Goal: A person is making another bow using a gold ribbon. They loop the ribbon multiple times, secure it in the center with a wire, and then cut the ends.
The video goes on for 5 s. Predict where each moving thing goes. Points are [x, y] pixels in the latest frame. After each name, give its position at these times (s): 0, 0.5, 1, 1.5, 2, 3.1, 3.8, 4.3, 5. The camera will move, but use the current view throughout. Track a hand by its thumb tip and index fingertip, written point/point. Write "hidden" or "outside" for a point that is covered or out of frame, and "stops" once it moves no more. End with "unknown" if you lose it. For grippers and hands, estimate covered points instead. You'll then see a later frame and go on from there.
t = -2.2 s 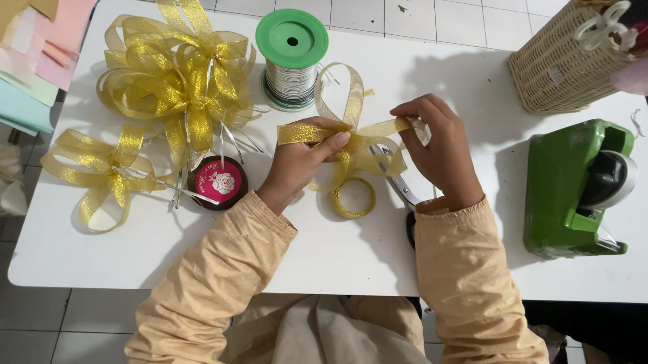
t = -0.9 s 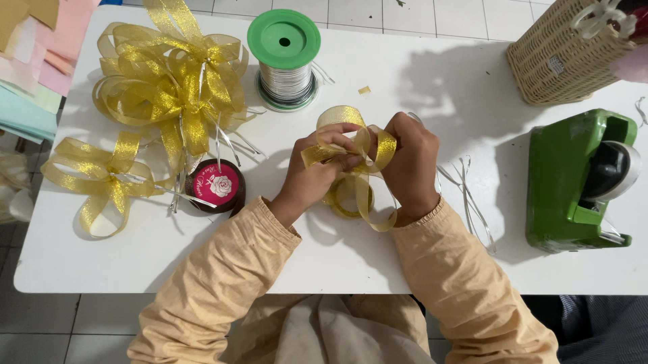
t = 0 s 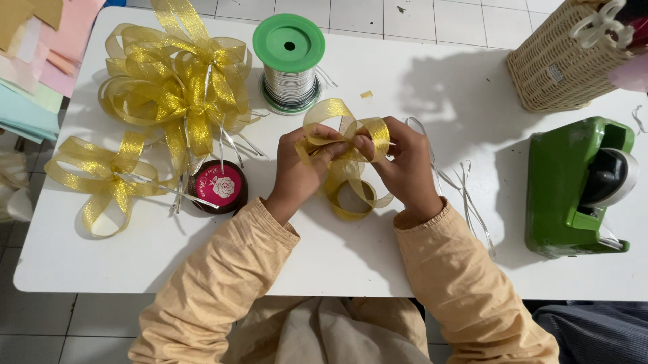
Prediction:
gold ribbon bow: [350, 144] [349, 142] [349, 139] [353, 141] [350, 142] [345, 136] [352, 139] [351, 136] [329, 121]
left hand: [344, 143]/[339, 138] [347, 141]/[341, 137] [340, 134]/[334, 131] [351, 144]/[348, 138] [343, 137]/[337, 133] [344, 129]/[336, 135] [349, 141]/[332, 132] [353, 138]/[347, 140] [329, 121]/[326, 124]
right hand: [358, 139]/[363, 134] [362, 131]/[363, 130] [373, 125]/[381, 131] [364, 132]/[375, 135] [366, 129]/[373, 130] [362, 136]/[365, 123] [339, 143]/[353, 144] [350, 143]/[358, 133] [486, 110]/[489, 111]

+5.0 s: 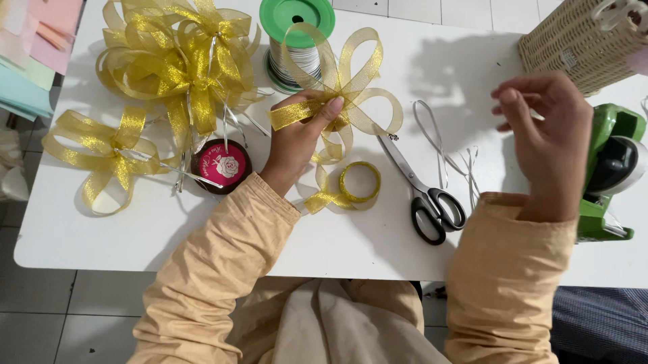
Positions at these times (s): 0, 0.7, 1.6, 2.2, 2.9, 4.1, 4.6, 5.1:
gold ribbon bow: [339, 99] [326, 91] [364, 119] [364, 125] [346, 108] [368, 123] [361, 118] [359, 160]
silver wire twist tie: [431, 131] [431, 131] [457, 90] [419, 96] [359, 139] [374, 124] stops
left hand: [340, 100]/[335, 102] [327, 91]/[325, 93] [363, 122]/[359, 123] [364, 128]/[362, 129] [348, 111]/[342, 116] [367, 128]/[362, 130] [355, 118]/[355, 119] [362, 152]/[365, 154]
right hand: [502, 91]/[505, 92] [425, 110]/[408, 90] [456, 91]/[474, 105] [464, 86]/[456, 108] [387, 148]/[395, 150] [377, 121]/[383, 124] [387, 117]/[390, 118] [384, 164]/[388, 161]

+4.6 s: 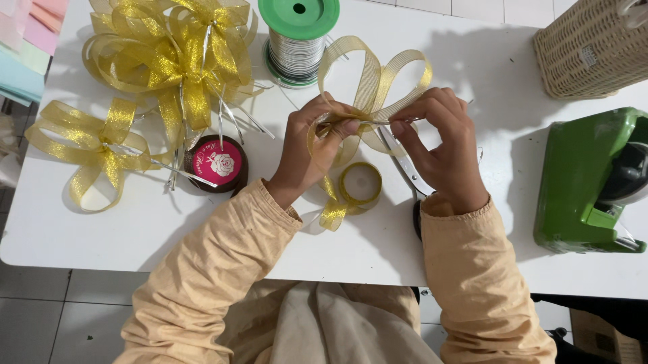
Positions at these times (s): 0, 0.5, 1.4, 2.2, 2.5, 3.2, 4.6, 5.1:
gold ribbon bow: [364, 117] [362, 165] [340, 183] [340, 174] [325, 167] [315, 141] [337, 173] [346, 171]
silver wire twist tie: [385, 123] [384, 127] [382, 136] [399, 128] [388, 101] [348, 51] [380, 152] [389, 159]
left hand: [359, 118]/[358, 118] [364, 157]/[368, 159] [319, 203]/[357, 186] [344, 186]/[363, 171] [336, 154]/[348, 155] [329, 124]/[339, 125] [351, 184]/[362, 163] [358, 182]/[368, 160]
right hand: [392, 119]/[396, 120] [388, 169]/[392, 166] [391, 127]/[386, 126] [417, 118]/[420, 121] [429, 124]/[434, 83] [491, 83]/[516, 62] [390, 157]/[387, 149] [369, 166]/[368, 125]

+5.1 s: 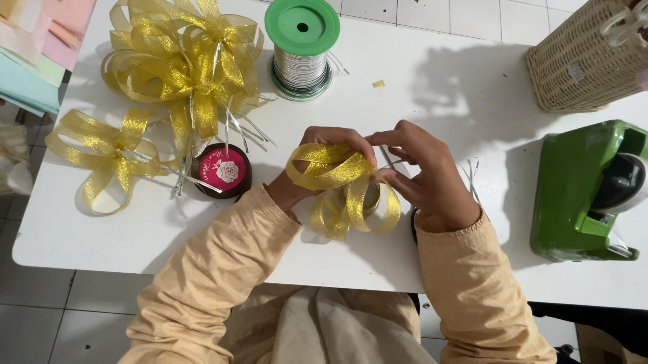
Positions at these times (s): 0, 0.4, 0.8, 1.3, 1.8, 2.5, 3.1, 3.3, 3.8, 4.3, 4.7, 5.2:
gold ribbon bow: [344, 177] [349, 182] [348, 176] [340, 170] [338, 154] [333, 152] [339, 150] [342, 149] [351, 188] [342, 151] [341, 153] [347, 181]
silver wire twist tie: [385, 167] [390, 160] [395, 154] [385, 154] [377, 139] [378, 134] [370, 140] [368, 145] stops
left hand: [355, 187]/[365, 167] [360, 200]/[377, 173] [368, 180]/[376, 164] [345, 183]/[373, 165] [333, 146]/[368, 141] [327, 144]/[365, 136] [363, 149]/[369, 134] [364, 152]/[370, 140] [371, 157]/[371, 167] [360, 152]/[368, 143] [367, 157]/[368, 146] [362, 170]/[370, 167]
right hand: [366, 173]/[365, 135] [381, 160]/[385, 155] [379, 153]/[378, 150] [391, 153]/[388, 153] [394, 135]/[389, 139] [381, 136]/[379, 140] [384, 146]/[372, 149] [387, 151]/[372, 150] [385, 170]/[379, 182] [388, 140]/[387, 146] [372, 145]/[366, 150] [378, 167]/[375, 175]

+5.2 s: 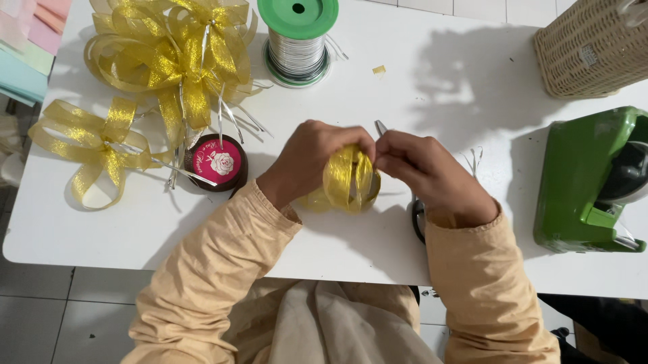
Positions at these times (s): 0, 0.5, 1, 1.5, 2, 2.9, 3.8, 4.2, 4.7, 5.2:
gold ribbon bow: [347, 172] [338, 146] [334, 140] [342, 143] [342, 140] [347, 143] [394, 161] [385, 171] [379, 158] [370, 155]
left hand: [363, 161]/[371, 157] [363, 156]/[364, 136] [364, 140]/[356, 125] [367, 140]/[369, 137] [358, 139]/[363, 128] [365, 138]/[367, 132] [278, 88]/[304, 45] [373, 160]/[369, 150] [359, 150]/[365, 154] [368, 162]/[367, 151]
right hand: [380, 157]/[376, 166] [392, 134]/[393, 137] [373, 135]/[372, 134] [373, 135]/[365, 141] [381, 128]/[383, 127] [372, 131]/[367, 137] [401, 154]/[381, 154] [394, 167]/[376, 169] [388, 142]/[379, 144] [378, 142]/[377, 140]

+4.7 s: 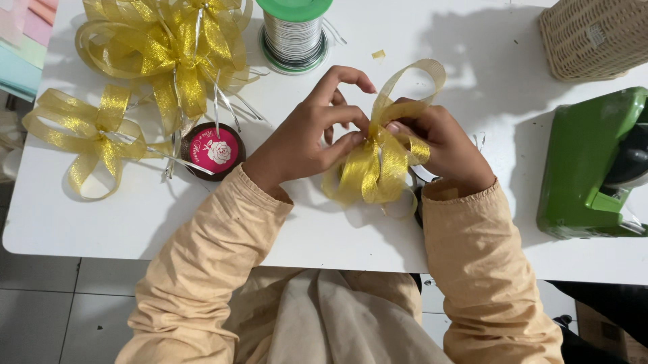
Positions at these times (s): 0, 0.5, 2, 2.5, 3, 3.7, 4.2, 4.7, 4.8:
gold ribbon bow: [379, 144] [370, 141] [359, 72] [348, 84] [346, 89] [351, 106] [330, 87] [334, 83] [338, 88]
silver wire twist tie: hidden hidden hidden hidden hidden [373, 107] [391, 79] [400, 78] [401, 82]
left hand: [358, 135]/[364, 139] [367, 148]/[367, 137] [316, 65]/[296, 74] [321, 69]/[307, 69] [297, 52]/[282, 57] [351, 100]/[344, 102] [321, 69]/[319, 86] [329, 70]/[326, 89] [333, 73]/[329, 92]
right hand: [388, 127]/[379, 130] [378, 128]/[376, 126] [389, 114]/[393, 126] [400, 113]/[388, 113] [406, 118]/[393, 119] [402, 115]/[378, 101] [376, 116]/[377, 122] [367, 122]/[383, 145] [362, 128]/[384, 133]

